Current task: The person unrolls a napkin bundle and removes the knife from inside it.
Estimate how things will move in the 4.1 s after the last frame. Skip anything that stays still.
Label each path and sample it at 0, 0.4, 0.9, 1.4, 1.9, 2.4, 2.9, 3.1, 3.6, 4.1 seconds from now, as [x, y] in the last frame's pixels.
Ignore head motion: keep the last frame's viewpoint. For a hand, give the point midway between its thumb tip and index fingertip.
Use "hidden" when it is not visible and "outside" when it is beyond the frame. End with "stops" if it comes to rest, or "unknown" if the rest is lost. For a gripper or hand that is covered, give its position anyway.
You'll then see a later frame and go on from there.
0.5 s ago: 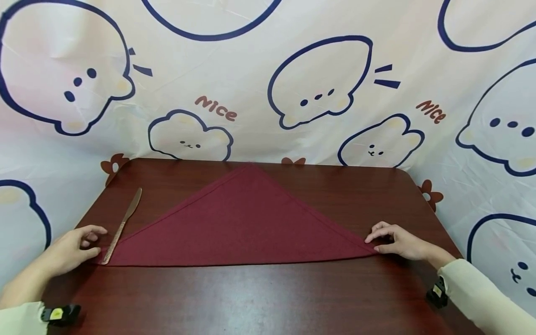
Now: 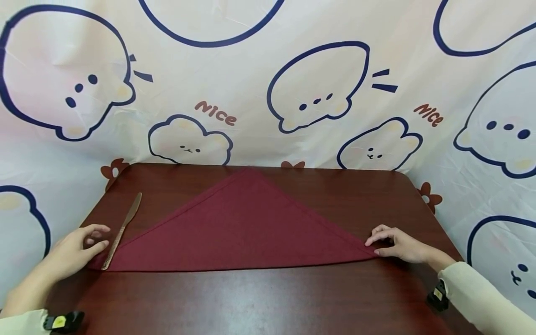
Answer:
copper-colored table knife: [122, 230] [122, 230] [122, 230] [123, 230] [122, 231] [123, 231] [125, 230] [126, 230] [129, 229] [124, 217]
left hand: [104, 236] [107, 233] [112, 236] [112, 239] [108, 241] [111, 240] [114, 240] [116, 240] [118, 241] [117, 231]

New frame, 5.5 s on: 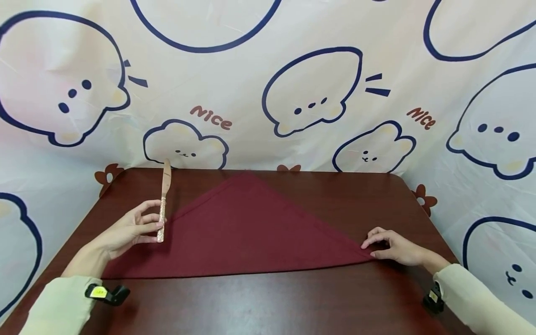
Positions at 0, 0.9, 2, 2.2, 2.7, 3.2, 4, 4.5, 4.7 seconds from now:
copper-colored table knife: [163, 200] [189, 194] [228, 190] [236, 192] [257, 192] [276, 192] [295, 195] [310, 197] [313, 197]
left hand: [159, 213] [185, 205] [223, 201] [230, 203] [253, 202] [271, 201] [292, 204] [307, 206] [311, 206]

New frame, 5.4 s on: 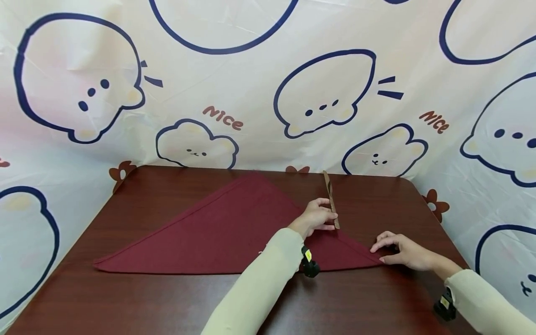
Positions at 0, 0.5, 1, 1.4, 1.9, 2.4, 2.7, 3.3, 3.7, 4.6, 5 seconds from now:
copper-colored table knife: [332, 200] [336, 202] [341, 205] [342, 209] stops
left hand: [329, 207] [335, 212] [339, 214] [339, 218] [338, 219] [340, 219] stops

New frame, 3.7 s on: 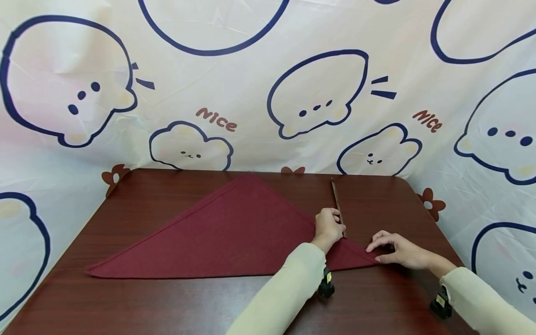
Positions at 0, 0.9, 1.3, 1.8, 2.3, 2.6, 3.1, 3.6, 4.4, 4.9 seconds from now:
left hand: [338, 220] [338, 221] [338, 217] [336, 216] [329, 219] [326, 220] [311, 226] [294, 228] [253, 223] [222, 219]

